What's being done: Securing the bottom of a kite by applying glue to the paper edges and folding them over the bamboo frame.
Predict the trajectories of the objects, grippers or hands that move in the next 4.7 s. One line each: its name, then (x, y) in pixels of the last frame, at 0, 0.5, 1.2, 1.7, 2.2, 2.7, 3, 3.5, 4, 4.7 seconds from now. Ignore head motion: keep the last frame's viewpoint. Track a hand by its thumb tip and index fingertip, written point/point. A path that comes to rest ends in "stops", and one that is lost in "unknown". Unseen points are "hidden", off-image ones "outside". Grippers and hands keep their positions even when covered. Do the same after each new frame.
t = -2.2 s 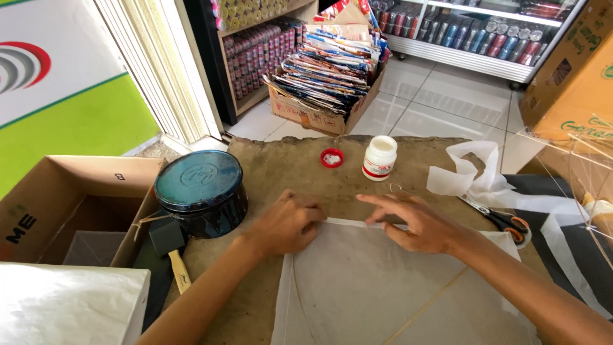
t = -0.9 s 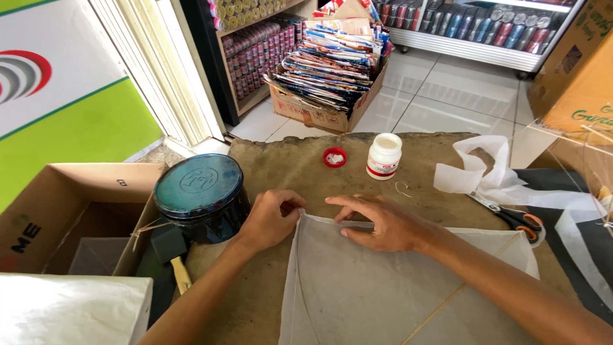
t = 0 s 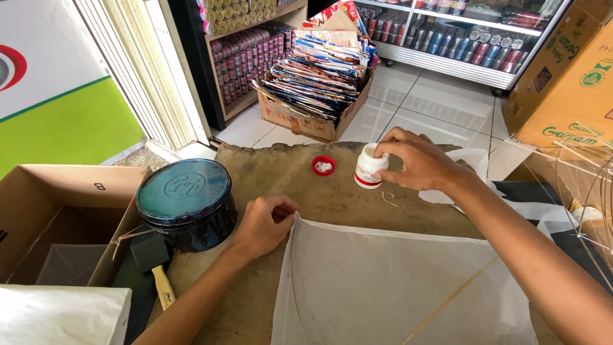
white paper kite with bamboo frame: (402, 299) (403, 299) (402, 298) (405, 297) (406, 295) (405, 295) (404, 295) (406, 294) (407, 298) (416, 299)
left hand: (292, 216)/(297, 212) (291, 216)/(297, 212) (291, 214)/(297, 209) (284, 213)/(289, 204) (289, 218)/(287, 205) (292, 220)/(288, 207) (289, 221)/(286, 206) (294, 220)/(290, 211) (296, 248)/(284, 230) (293, 252)/(286, 234)
right hand: (381, 175)/(380, 162) (381, 176)/(376, 153) (340, 219)/(332, 192) (307, 252)/(301, 227) (302, 257)/(300, 233) (300, 255)/(301, 231) (300, 254)/(301, 231) (310, 249)/(305, 206) (367, 247)/(356, 194) (402, 246)/(379, 191)

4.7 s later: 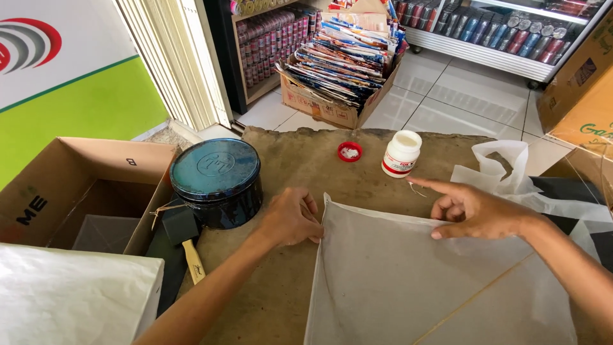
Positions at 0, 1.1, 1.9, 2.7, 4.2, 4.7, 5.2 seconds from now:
white paper kite with bamboo frame: (443, 289) (461, 303) (464, 322) (468, 317) (458, 308) stops
left hand: (319, 235)/(313, 217) (338, 238)/(341, 216) (335, 246)/(336, 214) (336, 250)/(337, 209) (334, 257)/(338, 204) stops
right hand: (430, 237)/(408, 180) (351, 228)/(348, 198) (347, 230)/(338, 209) (349, 233)/(339, 211) (348, 238)/(340, 210) (349, 239)/(339, 219) (353, 238)/(344, 218)

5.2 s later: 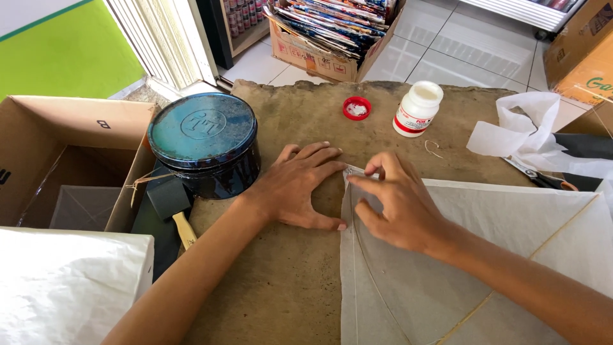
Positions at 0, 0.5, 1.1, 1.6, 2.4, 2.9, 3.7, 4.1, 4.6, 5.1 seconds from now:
left hand: (345, 230)/(344, 170) (343, 230)/(342, 170) (337, 195)/(344, 165) (325, 184)/(339, 169) (344, 198)/(342, 165) (345, 205)/(343, 165) (346, 204)/(343, 166) (344, 206)/(344, 167) (344, 210)/(346, 168) (343, 226)/(343, 179)
right hand: (362, 205)/(352, 184) (359, 216)/(347, 194) (363, 250)/(344, 223) (362, 197)/(349, 183) (363, 276)/(348, 238) (364, 308)/(352, 291) (349, 314)/(364, 310) (355, 258)/(342, 228) (348, 273)/(341, 235) (348, 278)/(343, 239)

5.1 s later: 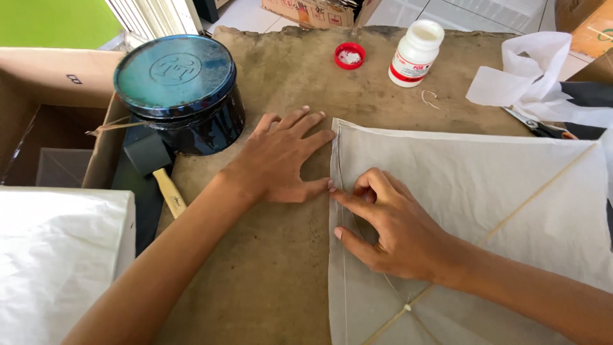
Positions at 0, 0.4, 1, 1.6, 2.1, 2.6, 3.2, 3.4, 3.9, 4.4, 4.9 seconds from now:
white paper kite with bamboo frame: (474, 234) (475, 241) (474, 239) (474, 239) (472, 249) (469, 248) (469, 248) (469, 248) (469, 248) (472, 245) (468, 222)
left hand: (333, 182)/(334, 134) (332, 182)/(334, 133) (333, 186)/(333, 129) (332, 185)/(327, 135) (331, 188)/(328, 130) (329, 185)/(332, 126) (335, 189)/(335, 126) (336, 190)/(336, 125) (336, 190)/(336, 124) (336, 191)/(336, 123) (335, 175)/(331, 120)
right hand: (337, 232)/(332, 194) (341, 260)/(334, 218) (343, 261)/(334, 222) (343, 280)/(333, 242) (414, 99)/(417, 72) (425, 64)/(430, 35) (422, 55)/(423, 42) (421, 57)/(425, 44) (425, 62)/(427, 27) (428, 151)/(427, 91) (425, 130)/(415, 74)

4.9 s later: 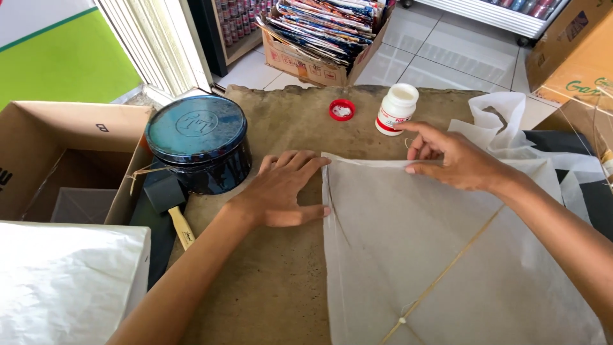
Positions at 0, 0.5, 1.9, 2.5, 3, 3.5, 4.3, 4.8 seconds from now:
white paper kite with bamboo frame: (452, 255) (440, 230) (436, 229) stops
left hand: (331, 211)/(327, 163) (318, 200)/(315, 162) (315, 196)/(311, 180) stops
right hand: (410, 172)/(397, 125) (399, 144)/(389, 112) (338, 224)/(324, 205) (338, 228)/(321, 211) (340, 237)/(323, 224) (339, 231)/(321, 214) (339, 249)/(320, 239) (338, 245)/(315, 221)

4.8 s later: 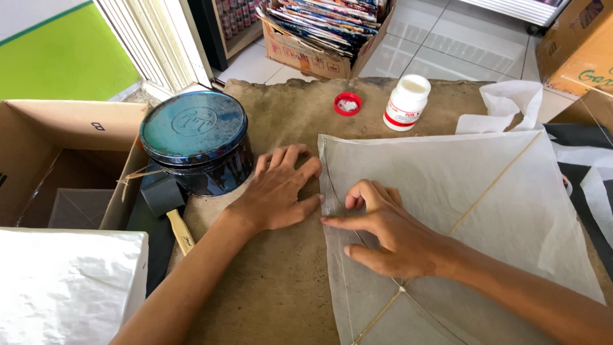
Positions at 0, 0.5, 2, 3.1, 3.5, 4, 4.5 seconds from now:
left hand: (320, 200)/(315, 181) (321, 198)/(315, 182) (323, 196)/(315, 183) (319, 189)/(321, 164) (319, 190)/(324, 165) (319, 192)/(322, 169) (322, 189)/(327, 171)
right hand: (346, 249)/(321, 224) (355, 238)/(326, 211) (379, 175)/(370, 150) (408, 110)/(415, 91) (407, 107)/(413, 86) stops

